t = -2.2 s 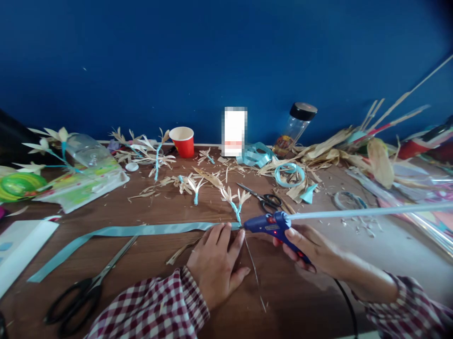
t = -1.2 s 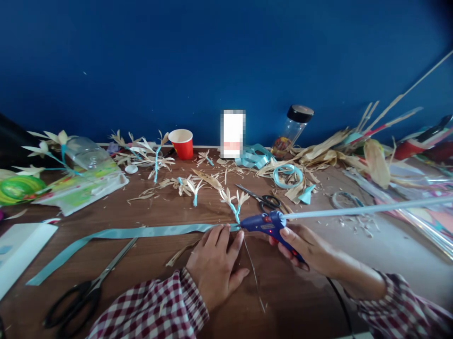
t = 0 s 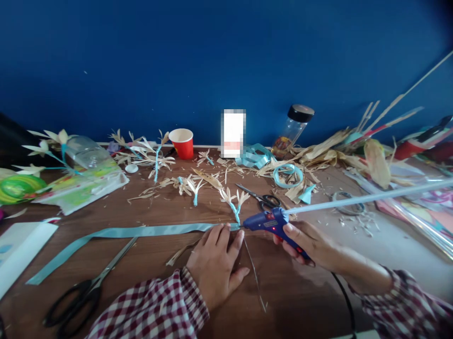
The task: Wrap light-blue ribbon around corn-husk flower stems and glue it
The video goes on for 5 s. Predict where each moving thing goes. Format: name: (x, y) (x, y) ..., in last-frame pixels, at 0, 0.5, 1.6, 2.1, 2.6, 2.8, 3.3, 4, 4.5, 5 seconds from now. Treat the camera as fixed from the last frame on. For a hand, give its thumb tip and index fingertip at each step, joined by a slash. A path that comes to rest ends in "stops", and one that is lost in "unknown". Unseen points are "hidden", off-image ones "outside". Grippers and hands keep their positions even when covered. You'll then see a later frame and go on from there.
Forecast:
blue hot glue gun: (274, 221) (270, 220) (352, 201) (355, 209) stops
left hand: (248, 267)/(243, 232) (248, 267)/(243, 232) (239, 259)/(243, 231) (241, 264)/(244, 232) (246, 267)/(243, 232) stops
right hand: (281, 225)/(277, 244) (279, 224)/(274, 242) (355, 214)/(363, 206) (320, 220)/(313, 218) (249, 202)/(248, 205) (243, 210)/(247, 216) (235, 216)/(238, 218) (234, 218)/(237, 219) (233, 218)/(233, 215) (232, 219)/(237, 221)

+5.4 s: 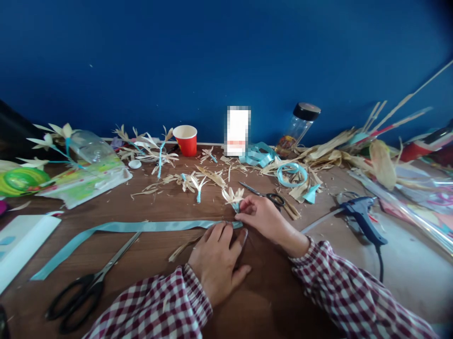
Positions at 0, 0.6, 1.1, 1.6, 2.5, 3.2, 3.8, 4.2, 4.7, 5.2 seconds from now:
long light-blue ribbon strip: (136, 226) (138, 226) (138, 225) (139, 226) (143, 227) (144, 225) (141, 228) (143, 228) (145, 235) (147, 235)
left hand: (249, 266)/(246, 232) (248, 266)/(246, 232) (247, 264)/(246, 232) (249, 266)/(246, 231) (250, 266)/(246, 233) (231, 222)/(229, 222) (230, 226)/(231, 227) (236, 231)/(234, 232) (245, 226)/(241, 226) (245, 230)/(241, 235)
right hand: (237, 216)/(240, 213) (236, 214)/(239, 215) (236, 215)/(239, 215) (237, 214)/(242, 215) (236, 215)/(243, 217) (237, 216)/(244, 219) (240, 217)/(244, 219) (239, 220)/(241, 223) (245, 218)/(248, 221) (242, 222)/(247, 226)

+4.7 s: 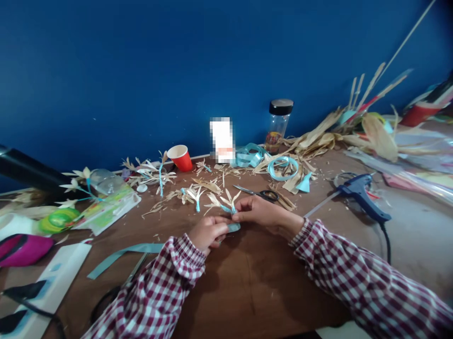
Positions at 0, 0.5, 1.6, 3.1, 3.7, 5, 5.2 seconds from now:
two-bloom corn-husk flower on wire stem: (233, 213) (232, 216) (232, 219) (232, 220) (228, 221) (232, 221) (233, 222)
left hand: (237, 226)/(235, 227) (237, 229)/(237, 235) (237, 239)/(233, 245) (233, 231)/(229, 243) (234, 234)/(233, 242) (236, 234)/(230, 246) (237, 235)/(230, 246)
right hand: (233, 219)/(239, 221) (232, 223)/(239, 226) (233, 227)/(243, 229) (230, 227)/(239, 225) (230, 224)/(231, 228) (229, 229)/(236, 226) (230, 229)/(237, 226)

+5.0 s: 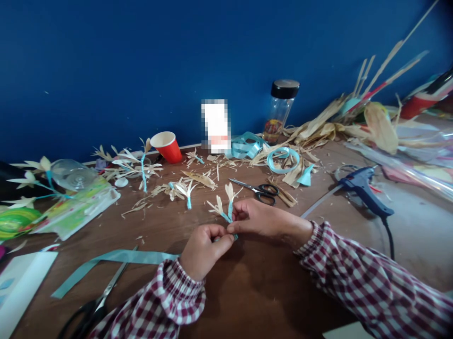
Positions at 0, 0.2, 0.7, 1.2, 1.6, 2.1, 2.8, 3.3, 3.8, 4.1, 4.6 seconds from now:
long light-blue ribbon strip: (139, 257) (140, 257) (139, 259) (139, 259) (140, 258) (135, 257) (129, 253) (131, 258) (126, 262) (125, 269) (123, 269)
left hand: (234, 235)/(227, 249) (235, 236)/(228, 249) (236, 237)/(231, 247) (237, 236)/(233, 244) (239, 236)/(230, 247) (224, 215)/(233, 236) (227, 230)/(227, 224) (229, 238)/(229, 241) (236, 237)/(231, 245) (239, 233)/(237, 242) (236, 229)/(236, 236)
right hand: (227, 231)/(235, 226) (228, 231)/(236, 226) (228, 230)/(231, 229) (229, 226)/(226, 225) (229, 232)/(230, 232) (229, 224)/(229, 225) (229, 222)/(223, 220) (227, 231)/(226, 231) (226, 231)/(227, 232) (228, 228)/(220, 227) (227, 223)/(227, 226)

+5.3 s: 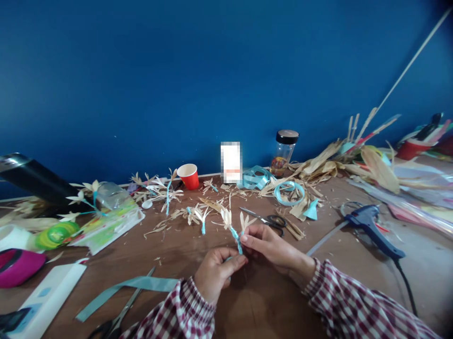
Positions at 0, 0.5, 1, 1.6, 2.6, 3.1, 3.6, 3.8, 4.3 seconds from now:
right hand: (242, 237)/(243, 248) (246, 227)/(245, 237) (246, 231)/(241, 233) (244, 233)/(241, 240) (244, 235)/(244, 237) stops

